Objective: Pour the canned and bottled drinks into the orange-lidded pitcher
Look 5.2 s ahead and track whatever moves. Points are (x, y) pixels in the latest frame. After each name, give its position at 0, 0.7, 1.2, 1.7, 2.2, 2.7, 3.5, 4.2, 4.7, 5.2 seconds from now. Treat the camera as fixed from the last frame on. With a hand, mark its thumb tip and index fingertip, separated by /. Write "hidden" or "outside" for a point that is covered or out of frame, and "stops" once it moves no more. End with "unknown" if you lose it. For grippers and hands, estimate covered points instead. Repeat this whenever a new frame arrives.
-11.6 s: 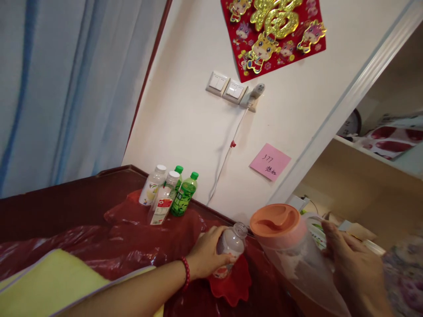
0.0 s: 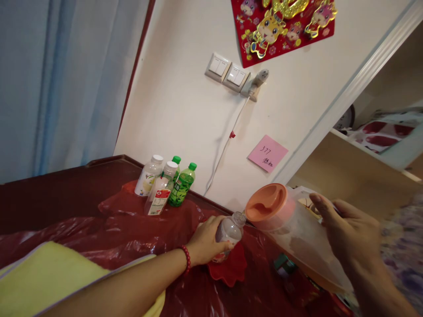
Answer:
clear pitcher with orange lid: hidden (299, 236) (299, 236) (299, 235) (298, 234) (298, 234) (296, 232) (283, 241) (285, 261) (281, 265)
left hand: (230, 247)/(229, 221) (230, 246)/(229, 222) (230, 246)/(230, 222) (230, 246)/(230, 222) (230, 246)/(230, 223) (230, 246)/(230, 222) (230, 247)/(230, 223) (229, 241)/(229, 219) (231, 237)/(228, 215) (232, 235)/(227, 214)

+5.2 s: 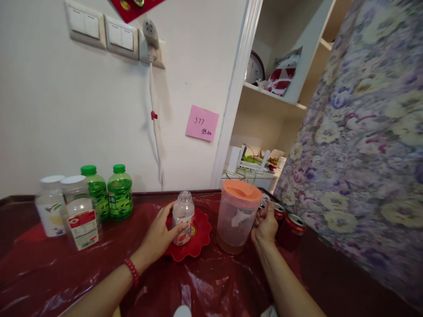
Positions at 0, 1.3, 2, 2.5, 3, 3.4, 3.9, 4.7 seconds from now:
white bottle cap: (182, 312) (185, 303) (184, 197) stops
left hand: (184, 221)/(178, 203) (185, 221)/(179, 204) (183, 228)/(181, 205) (183, 228)/(181, 206) (184, 226)/(180, 205) (182, 226)/(179, 205) (183, 226)/(179, 205) (183, 230)/(181, 207)
right hand: (272, 202)/(263, 213) outside/(177, 293) (182, 200)/(178, 194) (182, 199)/(180, 195) (183, 199)/(181, 194) (181, 200)/(177, 193) (175, 200)/(182, 194) (183, 201)/(177, 194)

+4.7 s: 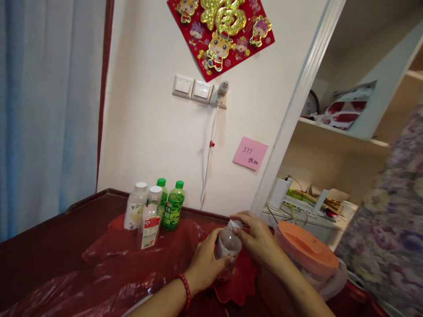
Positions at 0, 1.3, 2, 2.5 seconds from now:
white bottle cap: (235, 225) (235, 225) (234, 223) (229, 218)
left hand: (231, 259)/(229, 232) (230, 257)/(228, 231) (232, 251)/(225, 228) (232, 245)/(223, 225)
right hand: (236, 228)/(228, 218) (232, 225)/(234, 218) (235, 230)/(233, 217) outside/(272, 299)

